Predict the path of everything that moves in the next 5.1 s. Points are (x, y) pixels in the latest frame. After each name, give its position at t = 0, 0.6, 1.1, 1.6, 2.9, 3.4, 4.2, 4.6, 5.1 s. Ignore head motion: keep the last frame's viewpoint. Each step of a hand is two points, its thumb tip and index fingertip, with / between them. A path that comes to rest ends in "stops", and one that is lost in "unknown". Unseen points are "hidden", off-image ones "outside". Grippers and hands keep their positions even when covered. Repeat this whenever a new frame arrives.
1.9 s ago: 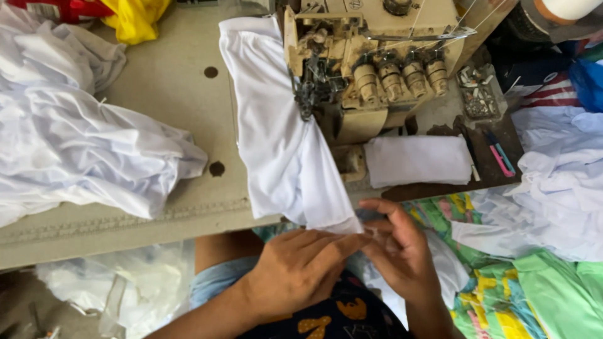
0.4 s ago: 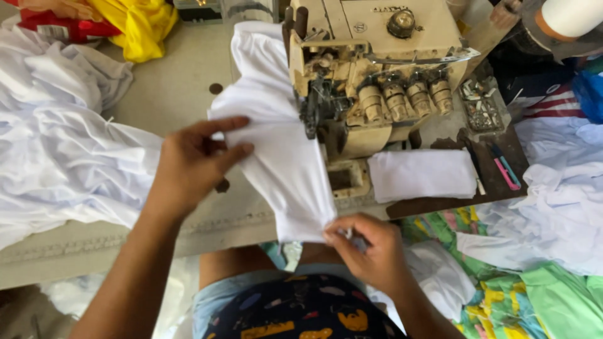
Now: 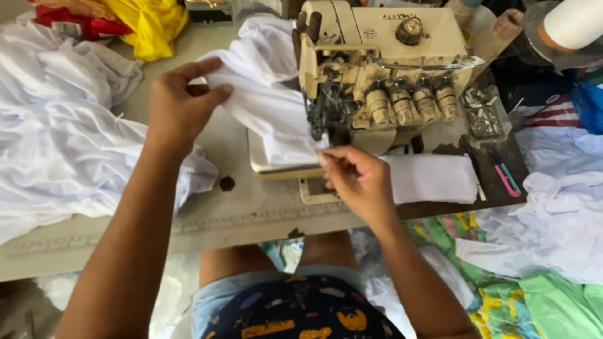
white baby pants: (266, 94) (262, 197) (347, 238) (553, 244) hidden hidden hidden hidden hidden
white baby pants: hidden hidden hidden (60, 171) (315, 337) (313, 289) (323, 262) (308, 243) (290, 236)
left hand: (228, 93)/(213, 64) (280, 265)/(294, 241) (141, 213)/(136, 196) outside outside (266, 315)/(270, 297) outside (324, 241)/(327, 235) (296, 219)/(278, 207)
right hand: (323, 162)/(322, 155) (302, 223)/(295, 202) (413, 230)/(419, 190) (544, 266)/(555, 242) (474, 280)/(464, 241) (384, 274)/(385, 239) (356, 210)/(351, 203) (339, 220)/(332, 211) (333, 205)/(326, 202)

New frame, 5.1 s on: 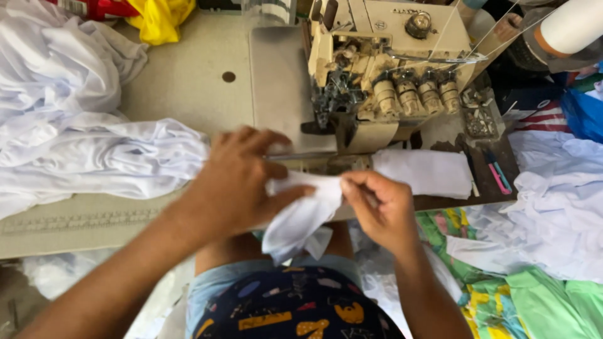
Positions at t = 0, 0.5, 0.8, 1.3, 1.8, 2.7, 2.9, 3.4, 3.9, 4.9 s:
white baby pants: (301, 215) (299, 192) (302, 193) (305, 193) (306, 205) (315, 204) (310, 178) (309, 150) (304, 161) (311, 149)
left hand: (310, 197)/(290, 187) (300, 131)/(284, 125) (289, 168)/(283, 156) (296, 252)/(292, 250) (318, 305)/(324, 292) (331, 171)/(325, 147) (307, 130)/(310, 103) (291, 116)/(290, 103) (302, 259)/(304, 250) (326, 180)/(341, 200)
right hand: (344, 187)/(337, 185) (337, 131)/(339, 127) (349, 152)/(350, 148) (326, 235)/(331, 228) (333, 256)/(328, 251) (339, 239)/(336, 235) (338, 205)/(338, 199) (346, 151)/(344, 163) (354, 241)/(352, 240) (409, 235)/(425, 196)

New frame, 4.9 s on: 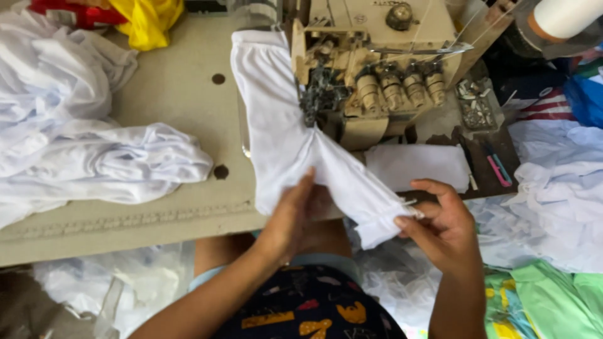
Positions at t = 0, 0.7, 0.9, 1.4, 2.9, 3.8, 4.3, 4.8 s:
white baby pants: (297, 141) (289, 142) (288, 141) (281, 105) (371, 238) hidden hidden hidden
white baby pants: hidden hidden hidden hidden hidden (113, 176) outside outside
left hand: (312, 172)/(331, 191) (263, 155)/(272, 128) (278, 158)/(276, 125) (259, 101)/(259, 71) (160, 222)/(158, 206) (186, 204)/(174, 197) outside outside
right hand: (400, 223)/(415, 183) (357, 250)/(355, 245) (355, 252)/(353, 249) (322, 205)/(320, 199) (466, 234)/(462, 197) (409, 251)/(413, 217) (398, 265)/(396, 228) outside/(365, 282)

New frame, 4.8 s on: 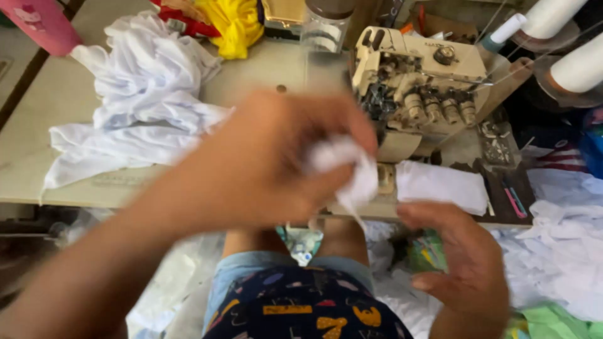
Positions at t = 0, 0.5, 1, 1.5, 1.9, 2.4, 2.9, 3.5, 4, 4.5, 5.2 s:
white baby pants: (339, 169) (330, 229) (329, 217) (338, 204) (354, 191) (336, 183) (336, 171) (334, 163) (330, 166) (330, 180) (335, 183)
left hand: (339, 158)/(366, 151) (308, 201)/(314, 190) (306, 212)/(312, 189) (299, 194)/(310, 195) (311, 238)/(310, 232) (358, 158)/(359, 155) (346, 141)/(336, 136) (338, 111)/(326, 107) (332, 227)/(323, 223) (314, 235)/(314, 235) (352, 253)/(345, 250)
right hand: (407, 278)/(410, 210) (372, 212)/(369, 199) (367, 224)/(377, 202) (386, 191)/(387, 186) (380, 170)/(378, 166) (370, 170)/(364, 171) (373, 151)/(369, 147) (366, 121)/(370, 119) (341, 203)/(353, 188) (352, 225)/(354, 222) (356, 231)/(352, 229)

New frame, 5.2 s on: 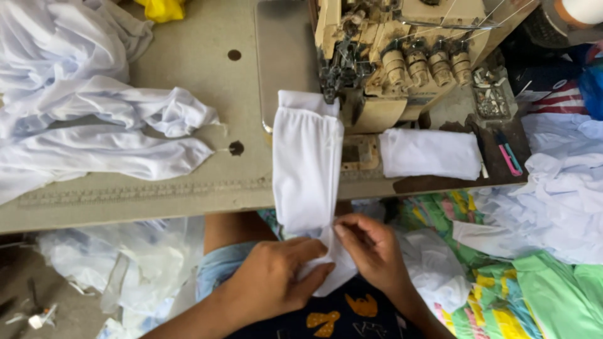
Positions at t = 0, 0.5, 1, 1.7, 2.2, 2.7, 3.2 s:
white baby pants: (308, 179) (318, 178) (314, 172) (312, 118) (307, 100) (312, 118) (306, 122)
left hand: (330, 268)/(322, 264) (293, 162)/(289, 162) (296, 184)/(304, 165) (282, 78)/(281, 53) (325, 180)/(337, 159) (278, 160)/(282, 154) (283, 172)/(276, 171)
right hand: (337, 230)/(333, 226) (351, 224)/(351, 218) (351, 228)/(348, 226) (347, 131)/(348, 135) (344, 167)/(356, 150) (372, 176)/(364, 156) (342, 203)/(348, 189)

